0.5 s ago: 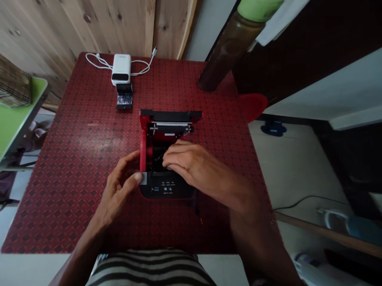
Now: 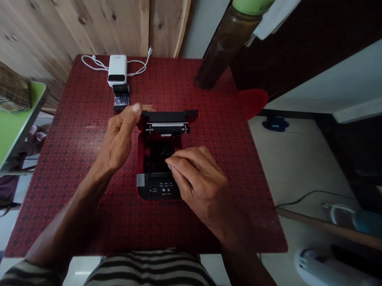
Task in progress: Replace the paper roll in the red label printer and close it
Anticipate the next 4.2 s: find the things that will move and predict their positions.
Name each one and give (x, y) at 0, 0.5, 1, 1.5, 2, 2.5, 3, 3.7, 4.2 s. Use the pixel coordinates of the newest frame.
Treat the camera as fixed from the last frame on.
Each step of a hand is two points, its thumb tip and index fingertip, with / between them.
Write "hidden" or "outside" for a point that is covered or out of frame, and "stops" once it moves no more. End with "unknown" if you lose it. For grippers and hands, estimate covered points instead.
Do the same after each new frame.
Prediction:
black paper roll with white end: (162, 153) hidden hidden hidden hidden hidden (161, 159) (158, 155) (171, 152)
left hand: (137, 100)/(154, 109) (148, 153)/(140, 128) (149, 161)/(143, 139) (143, 173)/(139, 148) (144, 172)/(139, 149) (144, 171)/(141, 148) (143, 174)/(140, 149) (142, 174)/(140, 153) (142, 173)/(141, 154)
right hand: (174, 160)/(161, 165) (174, 181)/(164, 177) (171, 179)/(163, 179) (189, 183)/(188, 168) (190, 183)/(193, 165) (189, 183)/(197, 163) (192, 170)/(189, 160) (160, 151)/(153, 155) (172, 158)/(167, 149)

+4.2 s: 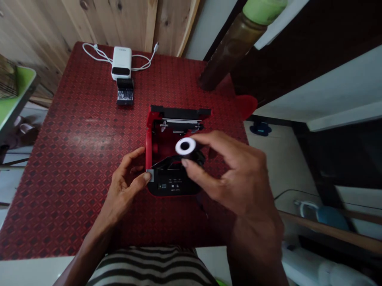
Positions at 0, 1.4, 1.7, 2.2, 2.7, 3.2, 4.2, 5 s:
black paper roll with white end: (186, 149) (196, 142) stops
black paper roll with white end: (202, 176) (202, 176) (202, 176) (230, 178) (165, 149) (166, 152) (172, 152) hidden
left hand: (152, 169)/(147, 150) (151, 169)/(147, 148) (152, 168)/(148, 148) (152, 167)/(147, 149) (153, 168)/(148, 150) (152, 168)/(147, 151) (152, 105)/(162, 111) (159, 160)/(152, 140)
right hand: (186, 155)/(181, 145) (201, 161)/(197, 153) (197, 180)/(189, 171) (219, 183)/(212, 166) (174, 149)/(165, 152) (174, 149)/(159, 151) (186, 166)/(174, 169) (183, 175)/(172, 176)

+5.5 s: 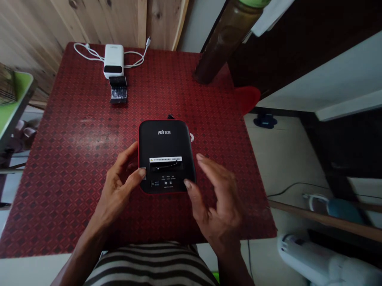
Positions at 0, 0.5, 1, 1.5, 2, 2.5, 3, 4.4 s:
black paper roll with white end: hidden hidden hidden (162, 152) (162, 152) (160, 149) (161, 150) (196, 171)
right hand: (186, 180)/(194, 160) (180, 190)/(190, 165) (173, 191)/(182, 169) (171, 190)/(179, 169) (181, 192)/(182, 168) (160, 149)/(153, 155) (165, 151)/(158, 153) (187, 145)/(185, 133)

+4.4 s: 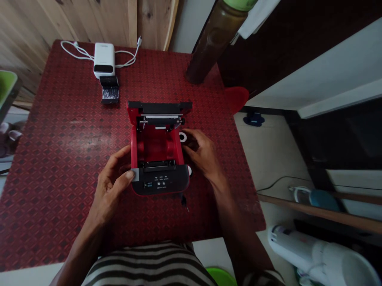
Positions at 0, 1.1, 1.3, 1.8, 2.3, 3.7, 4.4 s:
black paper roll with white end: (183, 138) (173, 187) (166, 166) (160, 154) (152, 151) (152, 149) hidden
left hand: (134, 167)/(133, 146) (135, 168)/(133, 150) (134, 167)/(133, 150) (134, 167)/(134, 150) (135, 168)/(134, 151) (122, 129)/(115, 105) (141, 155)/(128, 129)
right hand: (180, 145)/(178, 133) (195, 208)/(167, 171) (186, 177)/(167, 164) (159, 164)/(159, 150) (158, 155)/(152, 154) (161, 164)/(153, 166) (171, 179)/(160, 173)

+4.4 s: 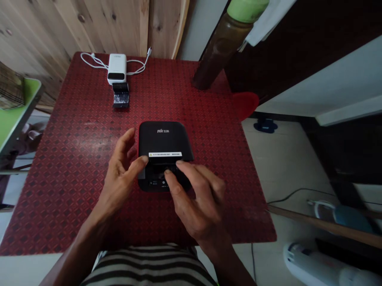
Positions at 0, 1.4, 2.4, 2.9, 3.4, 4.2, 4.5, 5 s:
black paper roll with white end: hidden hidden (161, 150) (159, 149) (157, 145) (199, 140) (219, 132) (194, 141)
left hand: (149, 154)/(137, 130) (145, 165)/(141, 145) stops
right hand: (176, 178)/(166, 172) (177, 181)/(187, 159) (183, 164)/(173, 153) (161, 142)/(151, 142) (161, 144)/(154, 142) (190, 148)/(196, 135) (211, 134)/(223, 129) (186, 145)/(191, 136)

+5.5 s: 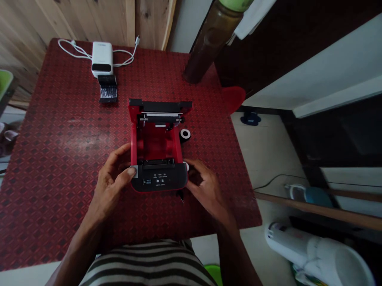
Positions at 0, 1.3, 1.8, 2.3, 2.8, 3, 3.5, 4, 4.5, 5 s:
black paper roll with white end: (187, 167) (146, 147) (138, 147) (141, 147) (148, 146) (150, 144) hidden hidden hidden hidden
left hand: (137, 164)/(133, 145) (136, 165)/(133, 148) (136, 165)/(134, 148) (136, 165)/(134, 149) (131, 121)/(137, 109) (120, 101)/(137, 99) (136, 143)/(133, 122) (141, 158)/(134, 131) (137, 167)/(131, 142) (137, 165)/(132, 142)
right hand: (184, 178)/(179, 165) (157, 142)/(152, 147) (159, 156)/(146, 163) (152, 156)/(150, 163) (161, 160)/(151, 165) (165, 161)/(155, 161) (160, 173)/(149, 171) (160, 172)/(148, 172) (172, 176)/(167, 162) (167, 188)/(178, 164)

